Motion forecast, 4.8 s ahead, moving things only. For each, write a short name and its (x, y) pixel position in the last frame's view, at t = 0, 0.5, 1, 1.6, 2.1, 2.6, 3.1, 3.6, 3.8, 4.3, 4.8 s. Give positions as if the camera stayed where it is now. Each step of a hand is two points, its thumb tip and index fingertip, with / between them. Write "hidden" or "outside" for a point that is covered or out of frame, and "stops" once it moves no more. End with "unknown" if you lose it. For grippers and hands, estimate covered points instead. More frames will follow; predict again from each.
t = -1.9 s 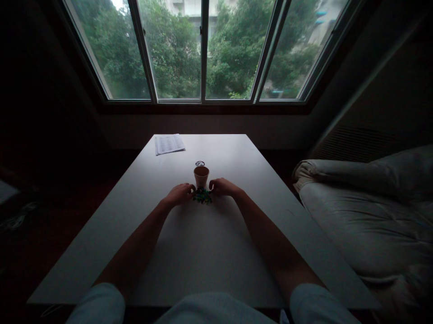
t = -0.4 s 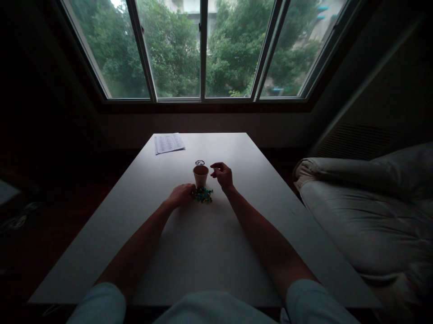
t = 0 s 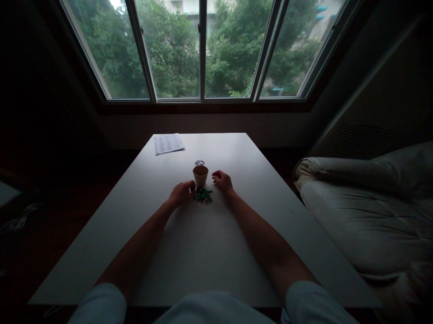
left hand: (193, 193)/(194, 191) (196, 185)/(197, 184) (197, 176)/(200, 169) (198, 178)/(200, 170) (193, 181)/(196, 179) (191, 192)/(195, 192) (192, 195)/(195, 194) (194, 197)/(195, 195) (193, 199)/(195, 196) (191, 196)/(194, 195) (191, 195)/(193, 194)
right hand: (215, 177)/(213, 176) (211, 180)/(209, 179) (211, 180)/(208, 179) (211, 180)/(208, 180) (212, 184)/(209, 183) (213, 191)/(211, 189) (212, 187)/(211, 186) (213, 172)/(212, 170) (209, 172)/(210, 169) (215, 177)/(213, 176) (216, 187)/(213, 185)

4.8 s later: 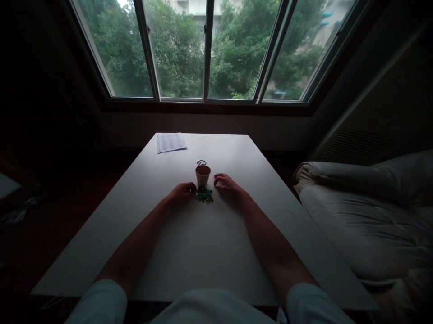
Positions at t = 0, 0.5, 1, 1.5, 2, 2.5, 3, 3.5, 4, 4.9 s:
left hand: (194, 194)/(195, 193) (195, 191)/(196, 190) (194, 190)/(196, 188) (194, 191)/(196, 189) (193, 190)/(196, 187) (192, 179)/(195, 178) (196, 178)/(200, 170) (195, 180)/(201, 169) (195, 189)/(199, 188) (198, 193)/(201, 190)
right hand: (218, 187)/(215, 185) (218, 179)/(216, 179) (217, 173)/(215, 172) (213, 171)/(209, 170) (217, 172)/(214, 169) (219, 175)/(216, 173) (218, 176)/(215, 174) (218, 176)/(215, 174) (214, 187)/(211, 186) (214, 185)/(215, 183)

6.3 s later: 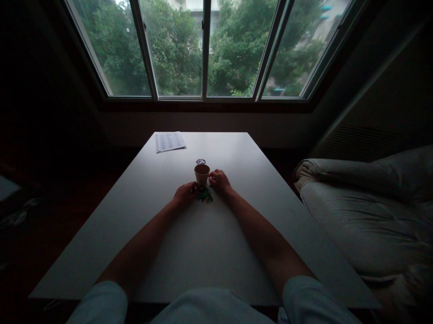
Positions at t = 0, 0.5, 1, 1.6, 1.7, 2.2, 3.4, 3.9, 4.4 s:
right hand: (210, 179)/(209, 178) (215, 169)/(213, 166) (216, 170)/(213, 168) (212, 187)/(211, 185) (211, 186)/(211, 185) (215, 175)/(215, 174) (213, 172)/(208, 167) (217, 173)/(212, 167) (217, 172)/(213, 169)

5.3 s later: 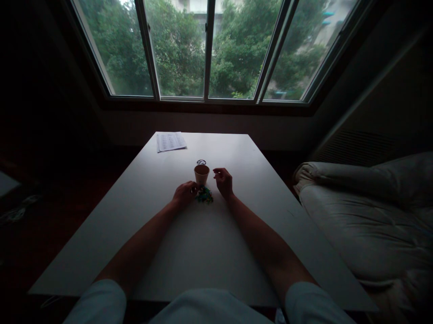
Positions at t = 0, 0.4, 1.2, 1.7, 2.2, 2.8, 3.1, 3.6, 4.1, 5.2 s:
left hand: (197, 190)/(199, 190) (197, 182)/(197, 181) (197, 174)/(197, 175) (196, 185)/(198, 185) (204, 195)/(202, 193) (210, 200)/(204, 194) (207, 199)/(201, 189) (203, 193)/(197, 189) (200, 191)/(197, 189) (192, 187)/(194, 187)
right hand: (217, 173)/(214, 171) (217, 174)/(213, 172) (215, 176)/(211, 173) (215, 179)/(211, 178) (211, 188)/(213, 189) (210, 190)/(213, 191) (210, 191)/(213, 191) (209, 197)/(209, 188) (209, 190)/(210, 189) (210, 187)/(209, 185)

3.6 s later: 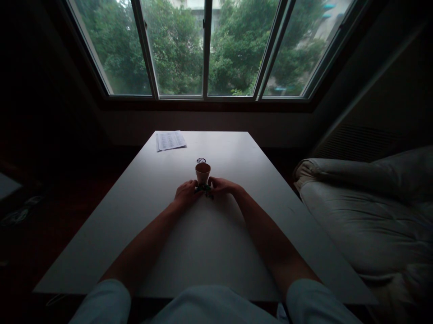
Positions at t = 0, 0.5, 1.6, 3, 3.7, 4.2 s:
left hand: (203, 191)/(198, 187) (200, 189)/(198, 187) (193, 185)/(195, 185) (194, 189)/(195, 188) (194, 189)/(195, 187) (191, 198)/(194, 188)
right hand: (209, 195)/(209, 186) (210, 188)/(210, 187) (211, 185)/(210, 183) (213, 184)/(211, 182) (214, 181)/(213, 180) (217, 177)/(215, 175)

